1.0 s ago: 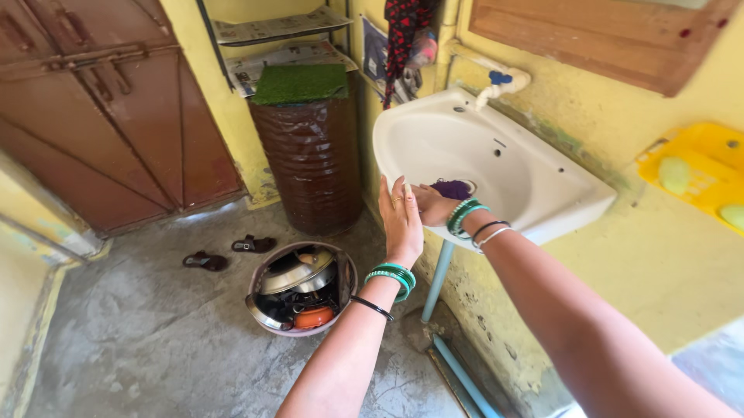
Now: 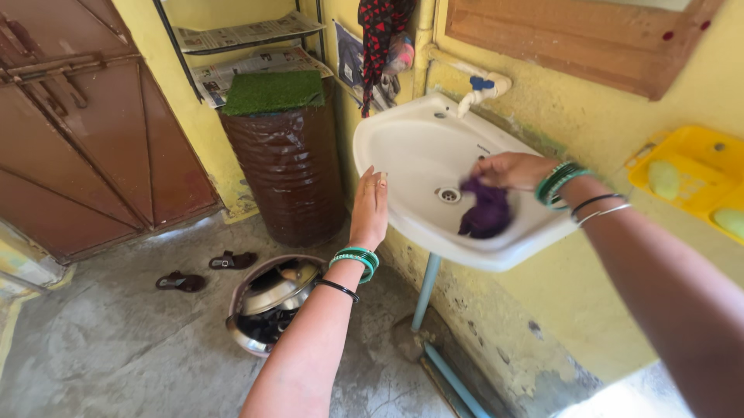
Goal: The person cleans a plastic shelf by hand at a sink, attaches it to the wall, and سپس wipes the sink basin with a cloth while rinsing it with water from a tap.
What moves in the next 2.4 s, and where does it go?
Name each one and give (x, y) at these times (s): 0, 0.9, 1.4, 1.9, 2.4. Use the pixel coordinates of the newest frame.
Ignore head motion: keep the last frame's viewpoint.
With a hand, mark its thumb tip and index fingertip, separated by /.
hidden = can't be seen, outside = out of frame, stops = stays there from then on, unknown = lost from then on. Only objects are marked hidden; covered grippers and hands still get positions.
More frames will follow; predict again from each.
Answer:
purple cloth: (486, 210) (414, 181) (413, 207) (459, 228) (425, 226)
left hand: (381, 181)/(382, 175) (401, 170)/(392, 155) (402, 170)/(393, 157) (415, 179)/(407, 165) (421, 168)/(414, 160)
right hand: (480, 184)/(468, 185) (401, 178)/(411, 161) (408, 208)/(404, 189) (487, 222)/(470, 219) (413, 209)/(426, 213)

